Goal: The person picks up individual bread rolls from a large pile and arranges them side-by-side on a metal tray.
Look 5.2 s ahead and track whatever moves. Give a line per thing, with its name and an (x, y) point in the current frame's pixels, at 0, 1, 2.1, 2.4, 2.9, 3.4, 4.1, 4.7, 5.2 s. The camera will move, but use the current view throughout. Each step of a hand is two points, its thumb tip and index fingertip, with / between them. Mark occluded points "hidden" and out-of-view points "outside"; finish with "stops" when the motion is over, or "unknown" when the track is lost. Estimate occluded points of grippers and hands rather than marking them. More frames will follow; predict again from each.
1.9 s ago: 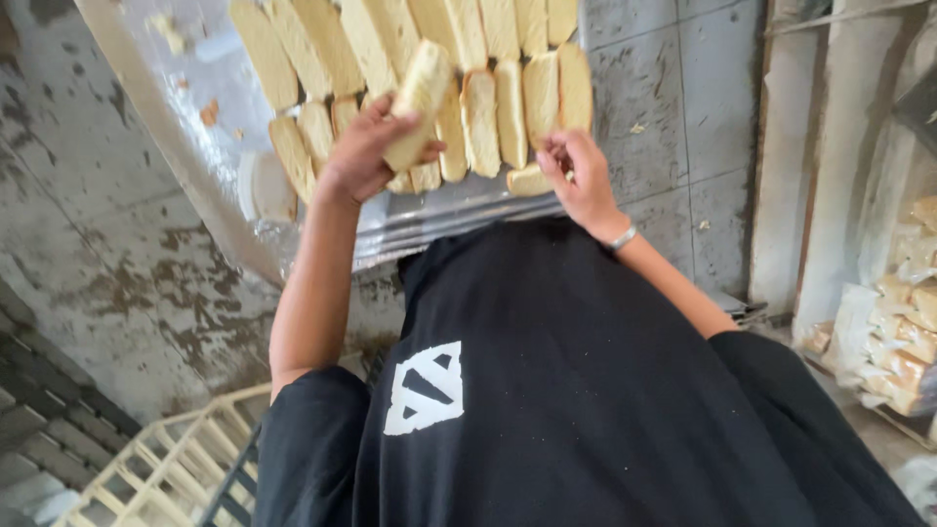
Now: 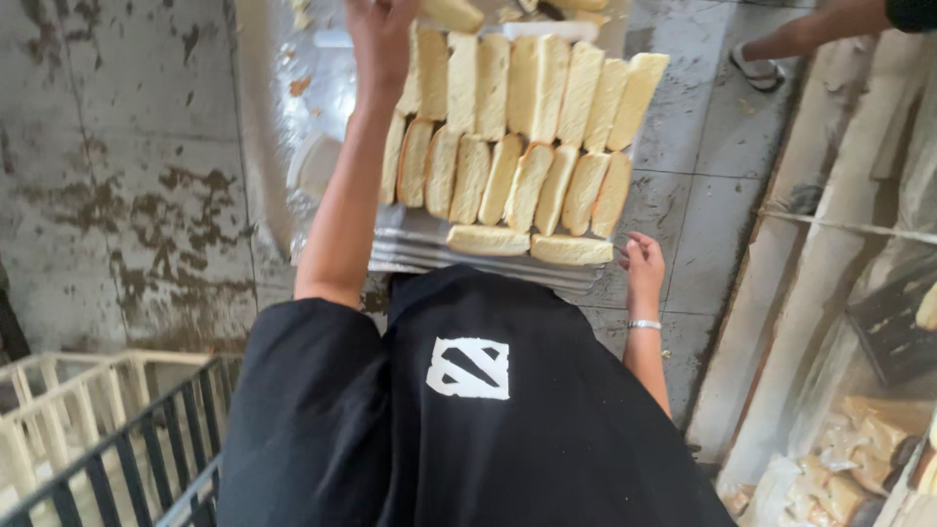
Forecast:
metal tray filled with bread: (505, 154) (494, 152) (492, 156) (501, 157) (506, 154) (512, 152) (508, 139) (570, 174) (716, 276)
pale bread roll half: (488, 240) (488, 240) (488, 240) (488, 240) (488, 240) (488, 240) (488, 240) (507, 257) (600, 316)
pale bread roll half: (571, 250) (571, 250) (571, 250) (571, 250) (571, 250) (571, 250) (571, 250) (572, 304) (641, 377)
pale bread roll half: (447, 12) (418, 228) (418, 228) (418, 228) (418, 228) (418, 228) (418, 228) (438, 194) (565, 243)
left hand: outside (329, 193)/(331, 193) (341, 138)/(363, 162) (347, 139)/(367, 159) (354, 147)/(364, 174) (365, 149)/(378, 171) (338, 132)/(373, 151) (401, 67)/(442, 94) (590, 128)/(604, 155)
right hand: (633, 241)/(631, 234) (617, 244)/(622, 231) (624, 222)/(620, 222) (623, 222)/(623, 212) (632, 216)/(624, 213) (643, 209)/(637, 199) (646, 201)/(641, 190) (646, 298)/(646, 285) (719, 395)/(719, 381)

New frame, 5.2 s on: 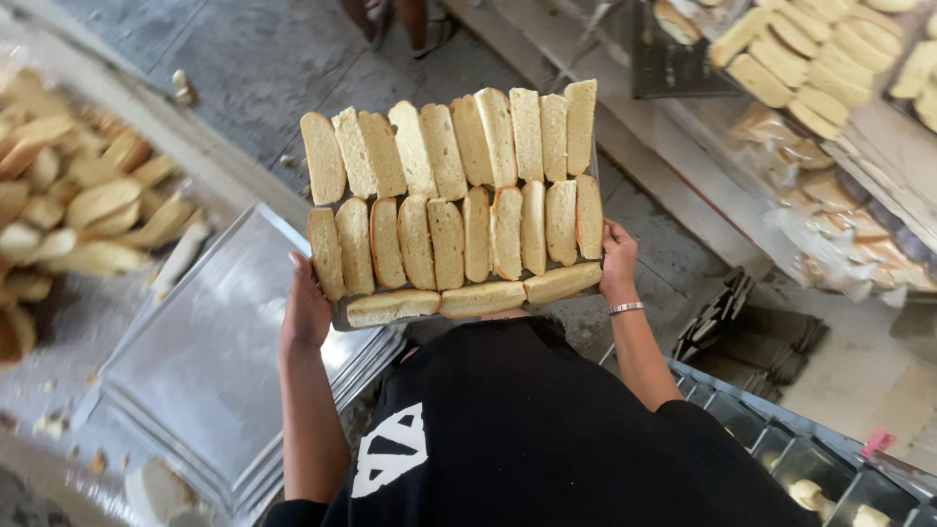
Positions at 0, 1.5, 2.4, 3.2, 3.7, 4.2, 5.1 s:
metal tray filled with bread: (457, 212) (407, 12) (217, 18) outside outside hidden hidden
metal baking tray: (220, 351) (220, 351) (220, 351) (220, 351) (220, 351) (278, 202) (208, 212)
pale bread roll half: (482, 299) (483, 95) (306, 99) hidden hidden hidden hidden
pale bread roll half: (562, 283) (504, 35) (307, 50) hidden hidden hidden hidden
pale bread roll half: (392, 307) (453, 136) hidden hidden hidden hidden hidden
left hand: (291, 259)/(333, 247) (391, 170)/(398, 183) (436, 121)/(448, 149) (454, 157)/(468, 178) (389, 272)/(397, 298) (240, 263)/(218, 285) unknown
right hand: (605, 225)/(594, 219) outside (254, 4)/(255, 12) (314, 32)/(337, 47) (329, 38)/(343, 56) (322, 115)/(323, 113) (96, 119)/(106, 123)

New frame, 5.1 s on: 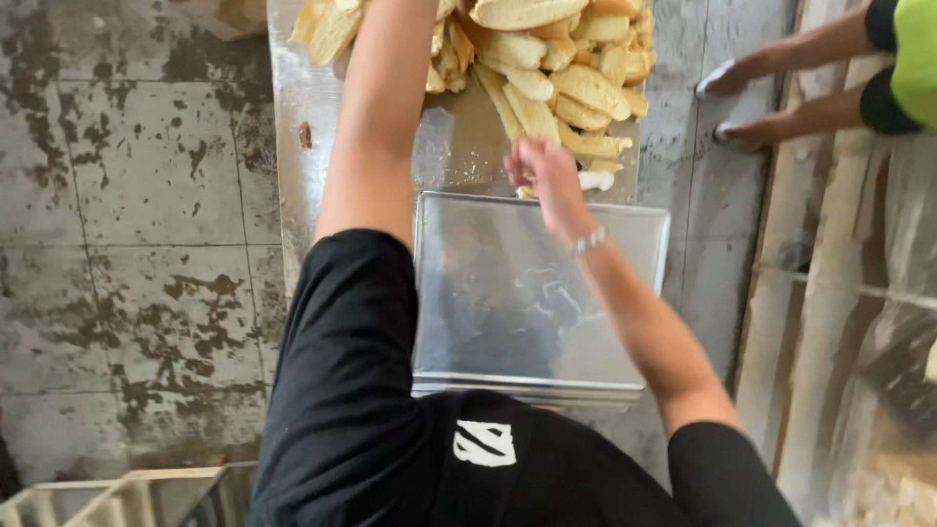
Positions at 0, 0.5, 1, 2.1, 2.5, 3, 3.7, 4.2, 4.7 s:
long bread roll half: hidden hidden (576, 157) (579, 304) (595, 239) (606, 247) stops
long bread roll half: hidden hidden (549, 151) (585, 362) (584, 272) (600, 274) stops
cut bread roll half: hidden hidden hidden (497, 297) (497, 297) (497, 297) (510, 317) (521, 308) (548, 305)
cut bread roll half: hidden hidden hidden (484, 330) (484, 330) (484, 330) (485, 336) (510, 317) (527, 306)
golden bread roll: hidden hidden (479, 218) (401, 263) stops
right hand: (525, 146)/(522, 146) (526, 66)/(555, 86) (565, 159)/(575, 154) (586, 315)/(578, 299) (599, 244)/(617, 224) (603, 252)/(616, 231) (547, 304)/(556, 283) (522, 326)/(532, 296) (557, 312)/(555, 288)

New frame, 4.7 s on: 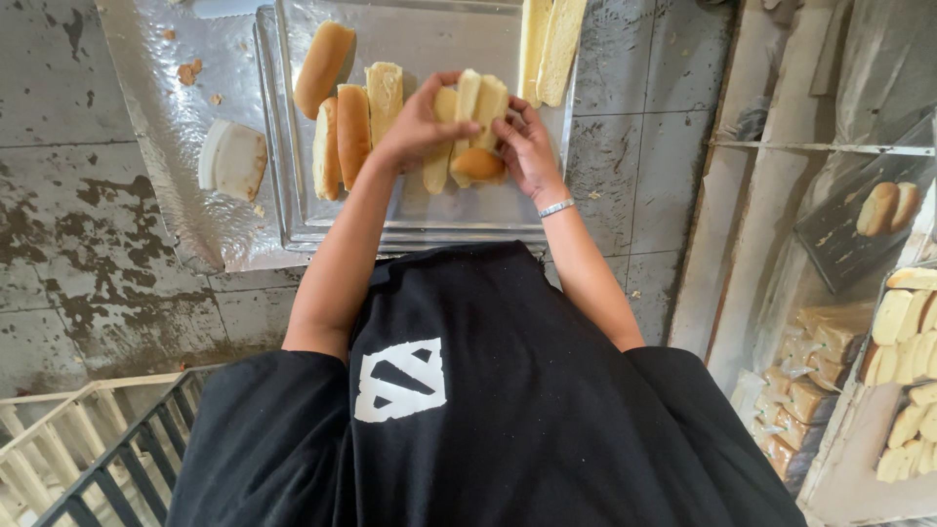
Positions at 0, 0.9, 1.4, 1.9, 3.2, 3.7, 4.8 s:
cut bread roll half: (490, 110) (499, 47) (501, 31) (506, 12) (539, 59) stops
cut bread roll half: (464, 102) (476, 37) (471, 23) (514, 53) stops
thin bread slice: (438, 154) (469, 92) (446, 96) (449, 22) (429, 57) (456, 64) (494, 53)
golden-crusted roll half: (477, 165) (451, 179) (451, 179) (451, 179) (451, 179) (451, 179) hidden
flat bread roll half: (385, 100) (385, 100) (385, 100) (385, 100) (384, 32) (467, 48) (467, 48)
golden bread roll: (324, 69) (324, 69) (324, 69) (324, 69) (324, 69) (341, 62) (468, 153)
left hand: (474, 130)/(459, 78) (477, 41)/(461, 0) (461, 29)/(449, 6) outside (388, 51)/(376, 38) (357, 100)/(326, 45) (446, 161)/(460, 140)
right hand: (501, 122)/(502, 100) (463, 199)/(472, 160) (502, 64)/(507, 21) (508, 43)/outside (441, 82)/(448, 42) (456, 120)/(470, 91) (474, 180)/(481, 154)

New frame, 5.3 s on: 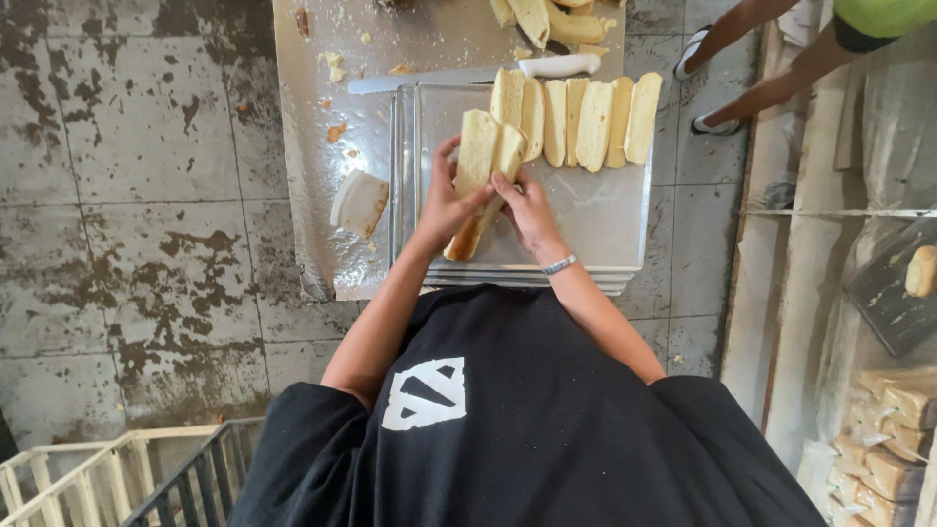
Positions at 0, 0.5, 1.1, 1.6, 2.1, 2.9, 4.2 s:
golden bread roll: (483, 152) (447, 86) (437, 104) stops
split golden bread roll: (468, 234) (468, 234) (445, 213) (471, 224) (515, 219) (588, 184) (599, 177)
short bread roll half: hidden hidden hidden (436, 197) (444, 191) (546, 188) (546, 188)
left hand: (494, 183)/(459, 133) (443, 103)/(412, 72) (428, 199)/(411, 173) (397, 97)/(383, 85) (493, 204)/(467, 181) (589, 189)/(577, 157) (523, 145)/(517, 135)
right hand: (496, 176)/(492, 163) (457, 102)/(465, 60) (450, 201)/(440, 160) (470, 222)/(480, 189) (545, 214)/(551, 212) (617, 198)/(634, 183) (588, 150)/(604, 134)

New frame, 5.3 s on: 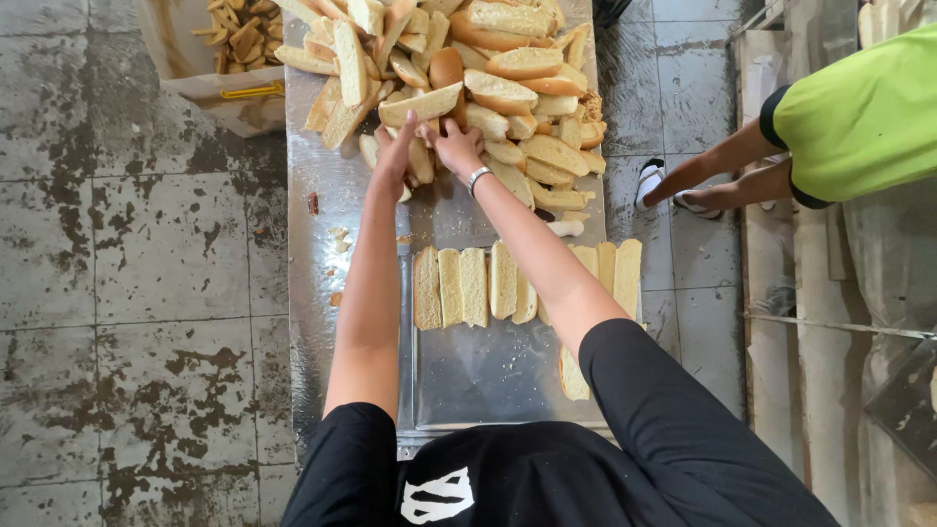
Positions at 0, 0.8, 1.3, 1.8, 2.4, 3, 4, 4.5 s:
bunch of bread roll halves: (414, 129) (444, 261) (536, 400) (534, 439) (575, 436) (607, 443) (598, 436) (630, 447)
pair of bread roll halves: hidden hidden hidden (530, 412) (570, 410) (539, 392) (554, 382) (564, 384)
left hand: (416, 119)/(389, 121) (440, 266)/(404, 238) (521, 417)/(526, 387) (519, 429)/(509, 403) (551, 408)/(555, 389) (547, 403)/(538, 377) (547, 395)/(530, 370) (569, 436)/(588, 404)
right hand: (426, 129)/(444, 123) (450, 268)/(441, 222) (563, 376)/(526, 367) (550, 436)/(523, 414) (605, 452)/(576, 406) (633, 455)/(619, 410) (625, 445)/(615, 404) (658, 460)/(648, 413)

